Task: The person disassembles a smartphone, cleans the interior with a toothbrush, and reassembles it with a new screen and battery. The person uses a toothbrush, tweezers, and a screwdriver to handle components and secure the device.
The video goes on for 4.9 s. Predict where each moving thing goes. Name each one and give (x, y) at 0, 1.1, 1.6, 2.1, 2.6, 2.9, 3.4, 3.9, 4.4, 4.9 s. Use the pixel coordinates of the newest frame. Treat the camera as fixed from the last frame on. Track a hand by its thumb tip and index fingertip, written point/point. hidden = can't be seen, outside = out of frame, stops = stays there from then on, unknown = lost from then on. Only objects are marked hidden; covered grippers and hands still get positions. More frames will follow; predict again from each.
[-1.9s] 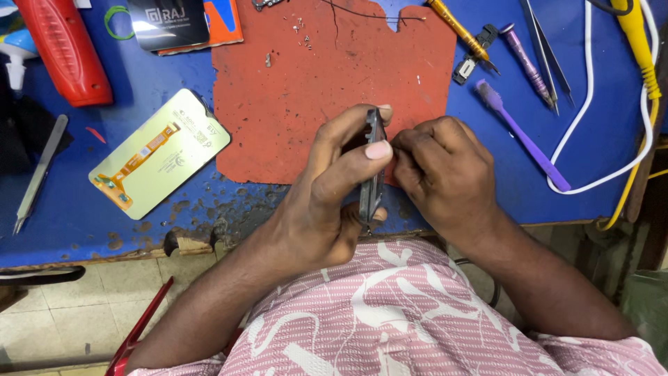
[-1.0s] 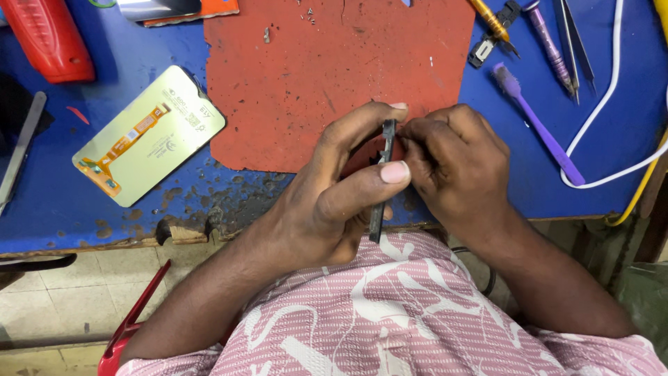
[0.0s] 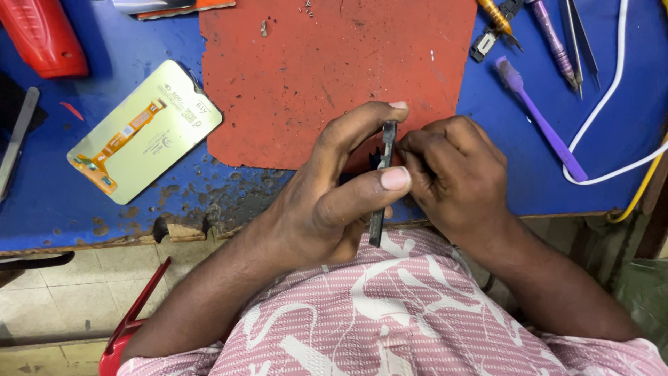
black and grey smartphone frame: (382, 184) (377, 185) (379, 185) (376, 186) (380, 187) (380, 194) (383, 149) (386, 155) (363, 124) (381, 127)
left hand: (365, 183)/(407, 182) (363, 186)/(399, 180) (360, 190)/(393, 182) (368, 187)/(402, 182) (392, 198)/(400, 190) (392, 198)/(404, 204) (398, 187)/(401, 182) (398, 217)/(407, 212) (377, 154)/(357, 116) (365, 159)/(389, 112)
right hand: (401, 153)/(410, 142) (398, 170)/(405, 159) (397, 173)/(406, 165) (393, 179)/(404, 169) (391, 186)/(402, 167) (394, 187)/(400, 173) (414, 135)/(419, 122) (407, 146)/(416, 135) (418, 128)/(422, 119) (415, 136)/(420, 126)

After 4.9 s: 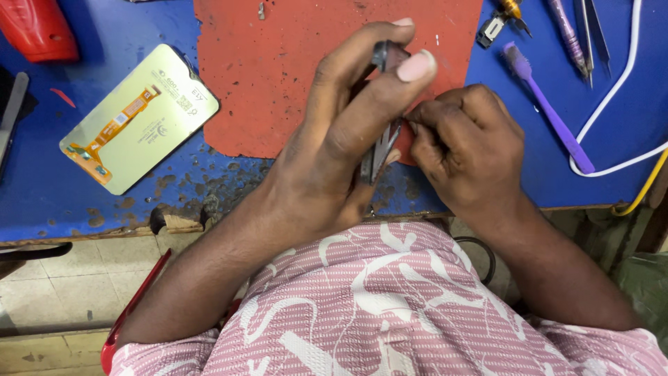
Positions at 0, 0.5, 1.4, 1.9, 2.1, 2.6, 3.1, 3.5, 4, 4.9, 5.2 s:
black and grey smartphone frame: (383, 117) (393, 118) (395, 165) (395, 179) (396, 180) (392, 173) (366, 137) (374, 111) (379, 114) (389, 147) (400, 145)
small metal scraper blade: (405, 119) hidden hidden hidden hidden hidden (420, 116) (413, 114) (412, 110) hidden hidden
left hand: (366, 151)/(392, 100) (365, 167)/(401, 122) (406, 225)/(419, 235) (398, 258)/(402, 192) (399, 259)/(398, 192) (395, 237)/(400, 215) (391, 170)/(381, 147) (378, 147)/(354, 67) (372, 154)/(355, 74) (400, 165)/(422, 164) (418, 185)/(432, 182)
right hand: (419, 127)/(424, 116) (414, 134)/(423, 118) (417, 132)/(423, 124) (412, 145)/(416, 133) (420, 134)/(424, 125) (411, 135)/(420, 126) (435, 123)/(435, 114) (422, 119)/(429, 108) (421, 113)/(427, 103) (411, 139)/(418, 123) (423, 127)/(428, 104)

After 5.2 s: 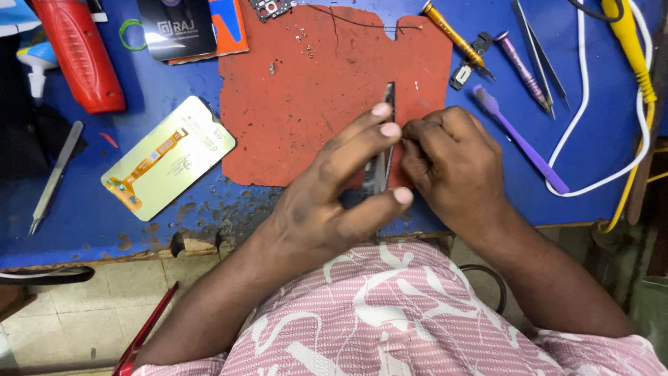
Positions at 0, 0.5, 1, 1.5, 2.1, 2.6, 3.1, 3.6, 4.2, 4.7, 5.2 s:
black and grey smartphone frame: (382, 160) (385, 177) (382, 177) (382, 179) (384, 183) (385, 186) (387, 186) (385, 185) (383, 187) (385, 189) (384, 143)
small metal scraper blade: hidden hidden hidden hidden hidden hidden (400, 155) hidden hidden hidden (407, 118)
left hand: (401, 195)/(407, 188) (388, 216)/(411, 242) (381, 232)/(392, 244) (381, 234)/(396, 247) (389, 254)/(407, 251) (389, 250)/(404, 254) (391, 256)/(401, 255) (388, 252)/(402, 251) (388, 260)/(407, 255) (387, 257)/(402, 256) (375, 224)/(386, 213)
right hand: (407, 146)/(409, 126) (407, 146)/(407, 132) (406, 144)/(408, 133) (406, 146)/(409, 137) (402, 160)/(404, 152) (409, 141)/(411, 135) (405, 159)/(408, 149) (406, 149)/(409, 143) (401, 169)/(404, 160) (400, 182)/(404, 171) (421, 119)/(420, 116)

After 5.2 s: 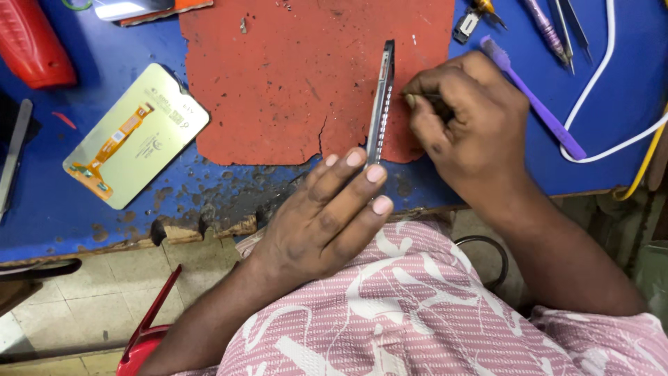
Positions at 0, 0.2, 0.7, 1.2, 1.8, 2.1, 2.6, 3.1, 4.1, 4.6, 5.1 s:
black and grey smartphone frame: (378, 125) (377, 126) (377, 128) (379, 127) (383, 130) (385, 128) (385, 137) (382, 134) (381, 125) (385, 124) (385, 123)
left hand: (372, 214)/(382, 205) (365, 215)/(376, 206) (370, 220)/(379, 206) (371, 220)/(385, 205) (381, 227)/(392, 207) (384, 229)/(395, 207) (377, 226)/(392, 208) (378, 222)/(394, 202) (375, 214)/(389, 196) (375, 209)/(392, 191) (382, 209)/(398, 187)
right hand: (419, 96)/(419, 93) (416, 94)/(415, 91) (405, 108)/(409, 102) (414, 98)/(414, 95) (411, 98)/(413, 96) (410, 115)/(411, 105) (398, 157)/(399, 143) (384, 206)/(394, 180) (406, 98)/(412, 90) (384, 186)/(394, 169) (385, 213)/(393, 204)

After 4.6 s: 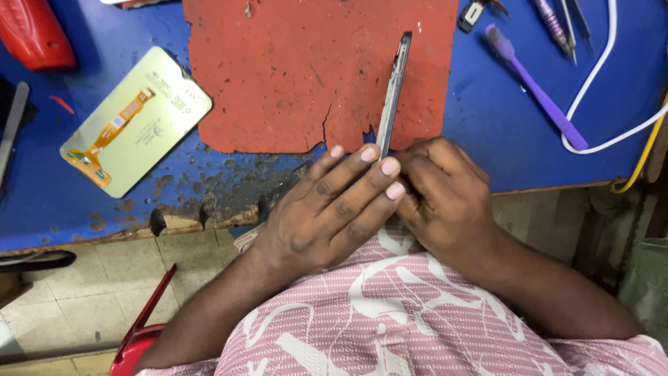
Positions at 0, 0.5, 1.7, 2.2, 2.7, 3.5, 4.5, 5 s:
black and grey smartphone frame: (388, 118) (388, 117) (359, 126) (360, 135) (371, 133) (276, 74) (331, 99) (339, 119)
purple toothbrush: (535, 88) (535, 88) (535, 88) (559, 81) (565, 18) (526, 124) (553, 17) (492, 70)
left hand: (377, 206)/(396, 187) (384, 206)/(401, 183) (368, 116)/outside (356, 99)/outside (386, 100)/outside (241, 25)/outside (337, 75)/outside (304, 43)/outside
right hand: (387, 182)/(397, 165) (387, 210)/(396, 200) (409, 137)/(415, 44) (551, 82)/(563, 59) (538, 43)/(567, 24) (500, 110)/(521, 109) (535, 18)/(542, 13) (457, 47)/(477, 38)

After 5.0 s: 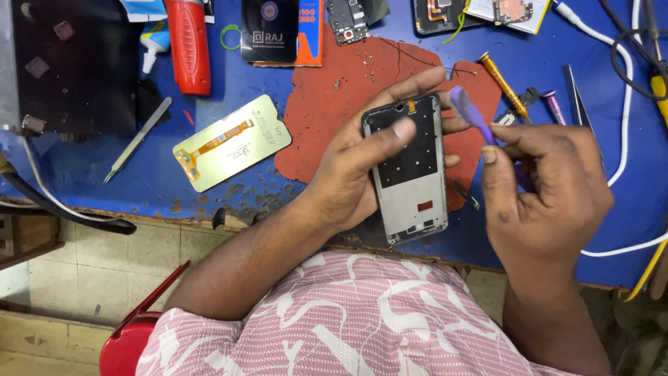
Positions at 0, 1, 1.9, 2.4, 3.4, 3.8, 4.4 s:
black and grey smartphone frame: (407, 169) (415, 191) (418, 199) (410, 202) (396, 210) (393, 227) (394, 225)
purple toothbrush: (511, 165) (479, 198) (477, 198) (467, 209) (507, 194) (491, 192) (499, 190)
left hand: (407, 120)/(435, 76) (417, 160)/(420, 136) (417, 159)/(417, 143) (411, 156)/(409, 154) (405, 160)/(409, 153) (414, 183)/(420, 178) (416, 185)/(416, 182)
right hand: (491, 145)/(505, 142) (443, 205)/(452, 192) (449, 208)/(452, 197) (436, 213)/(448, 202) (495, 189)/(495, 154) (467, 185)/(476, 184) (463, 192)/(465, 181)

